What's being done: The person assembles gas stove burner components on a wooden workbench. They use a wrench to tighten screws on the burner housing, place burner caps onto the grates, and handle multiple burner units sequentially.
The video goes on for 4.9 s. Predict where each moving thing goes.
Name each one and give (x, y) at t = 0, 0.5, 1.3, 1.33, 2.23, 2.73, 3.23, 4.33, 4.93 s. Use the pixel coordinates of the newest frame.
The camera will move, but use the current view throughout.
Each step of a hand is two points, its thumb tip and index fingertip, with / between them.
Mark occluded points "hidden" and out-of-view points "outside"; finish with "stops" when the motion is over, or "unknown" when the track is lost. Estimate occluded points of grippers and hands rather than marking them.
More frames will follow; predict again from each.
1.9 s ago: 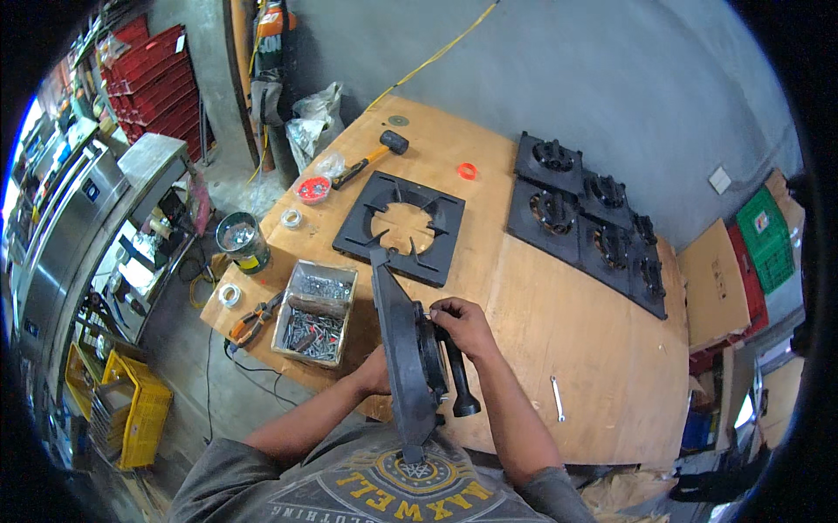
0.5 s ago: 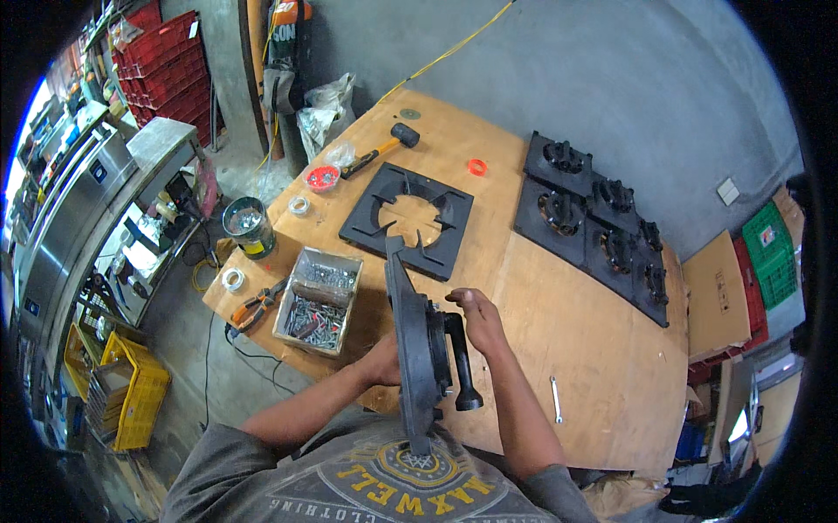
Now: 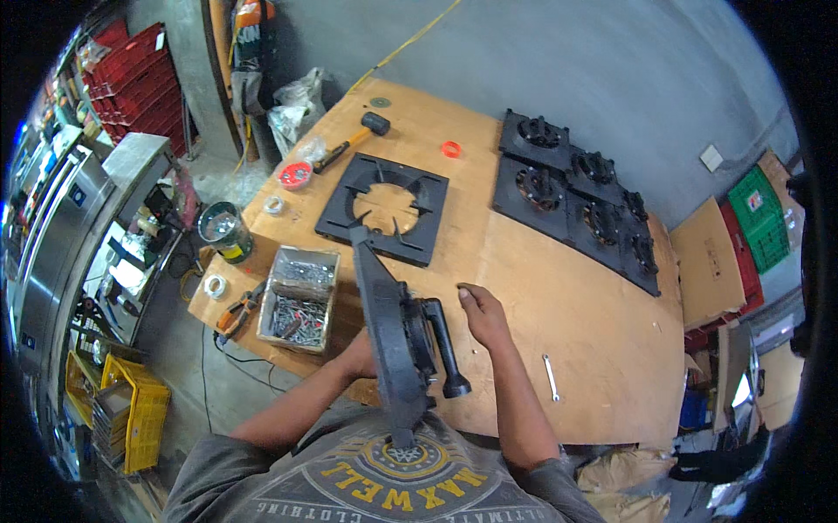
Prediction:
black stove grate with attached burner and pipe: (397, 337) (399, 339) (403, 341) (403, 341) (405, 335) (414, 337) (410, 336) stops
right hand: (464, 291)/(461, 289) (474, 354)/(476, 350) (450, 389)/(450, 381) (449, 389)/(450, 382) (448, 376)/(449, 373) (455, 375)/(453, 372) (459, 377)/(453, 373) (449, 380)/(452, 366) (447, 373)/(451, 364)

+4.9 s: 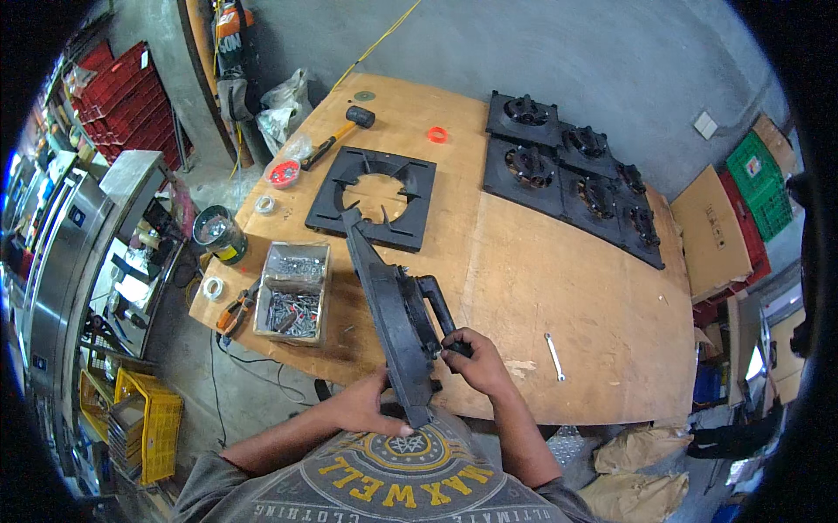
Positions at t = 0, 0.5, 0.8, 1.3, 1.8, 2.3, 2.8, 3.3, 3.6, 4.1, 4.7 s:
black stove grate with attached burner and pipe: (395, 319) (395, 317) (410, 320) stops
left hand: (410, 431)/(415, 367) (440, 422)/(419, 363) (439, 422)/(410, 369) (426, 405)/(405, 373) (427, 410)/(410, 378) (431, 413)/(414, 382) (431, 411)/(412, 377) (431, 413)/(414, 378) (434, 412)/(415, 378) (431, 414)/(411, 384) (438, 419)/(418, 388)
right hand: (442, 355)/(445, 346) (440, 352)/(441, 347) (434, 375)/(437, 359) (438, 376)/(439, 355) (440, 362)/(441, 360) (437, 367)/(441, 354) (443, 370)/(441, 357) (443, 372)/(442, 359) (444, 367)/(443, 360) (442, 374)/(442, 368) (475, 333)/(471, 328)

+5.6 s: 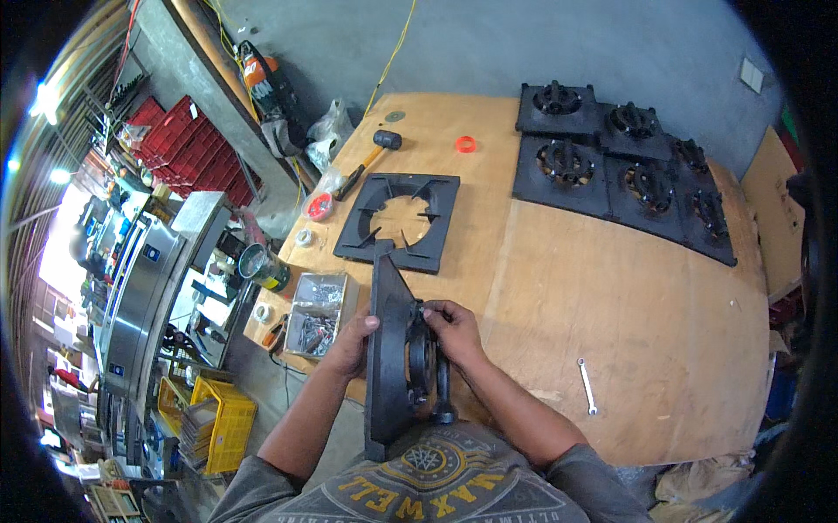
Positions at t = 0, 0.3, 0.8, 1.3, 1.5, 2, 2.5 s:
small silver wrench: (587, 387) (587, 387) (587, 387) (587, 387) (587, 387) (585, 383) (485, 314)
left hand: (374, 318)/(397, 306) (368, 320)/(389, 298) (372, 321)/(392, 293) (373, 317)/(391, 292) (366, 317)/(386, 293) (385, 328)/(381, 275) (380, 318)/(389, 294)
right hand: (424, 312)/(422, 308) (423, 307)/(425, 313) (428, 306)/(423, 310) (424, 305)/(426, 312) (452, 310)/(453, 311) (583, 393)/(592, 387) (480, 319)/(478, 316)

